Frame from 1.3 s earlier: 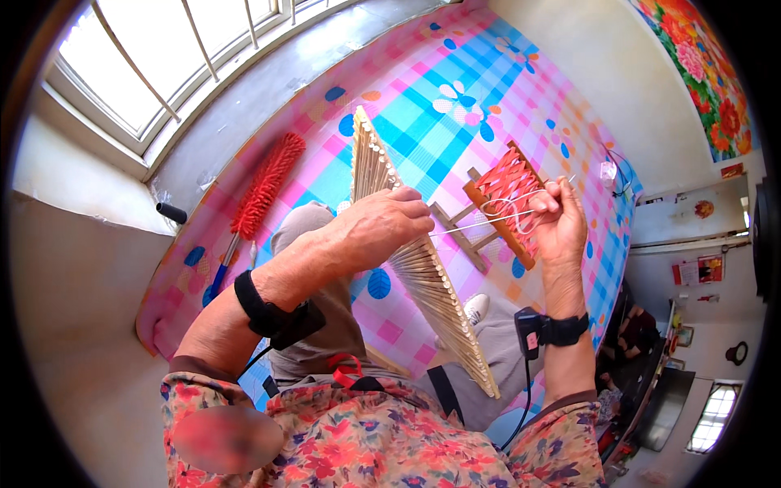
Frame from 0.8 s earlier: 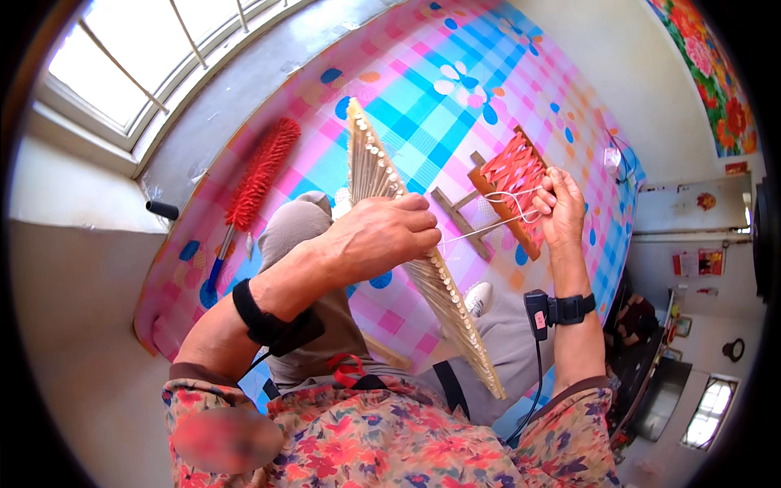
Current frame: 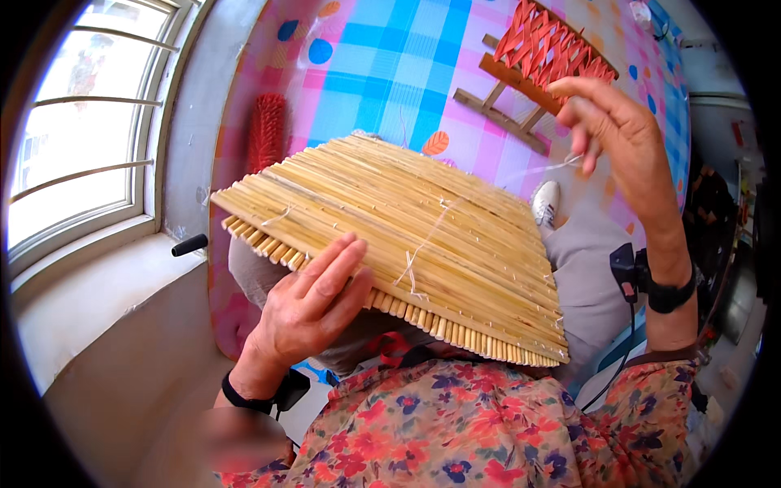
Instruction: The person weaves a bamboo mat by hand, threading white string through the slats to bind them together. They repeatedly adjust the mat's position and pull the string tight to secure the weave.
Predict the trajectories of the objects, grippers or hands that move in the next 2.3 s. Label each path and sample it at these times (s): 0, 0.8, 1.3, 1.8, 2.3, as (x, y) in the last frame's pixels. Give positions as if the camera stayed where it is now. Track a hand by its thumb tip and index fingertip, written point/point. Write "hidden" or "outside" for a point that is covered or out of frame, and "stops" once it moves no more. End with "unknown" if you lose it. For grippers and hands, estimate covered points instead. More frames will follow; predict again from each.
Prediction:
bamboo slat mat: (400, 238) (377, 234) (372, 240) stops
white string with needle: (506, 185) (441, 219) stops
left hand: (351, 285)/(362, 272) (348, 306)/(343, 287) stops
right hand: (575, 108)/(552, 90) (433, 301)/(430, 299) (437, 307)/(435, 300) (429, 300)/(427, 297) (427, 301)/(425, 297)

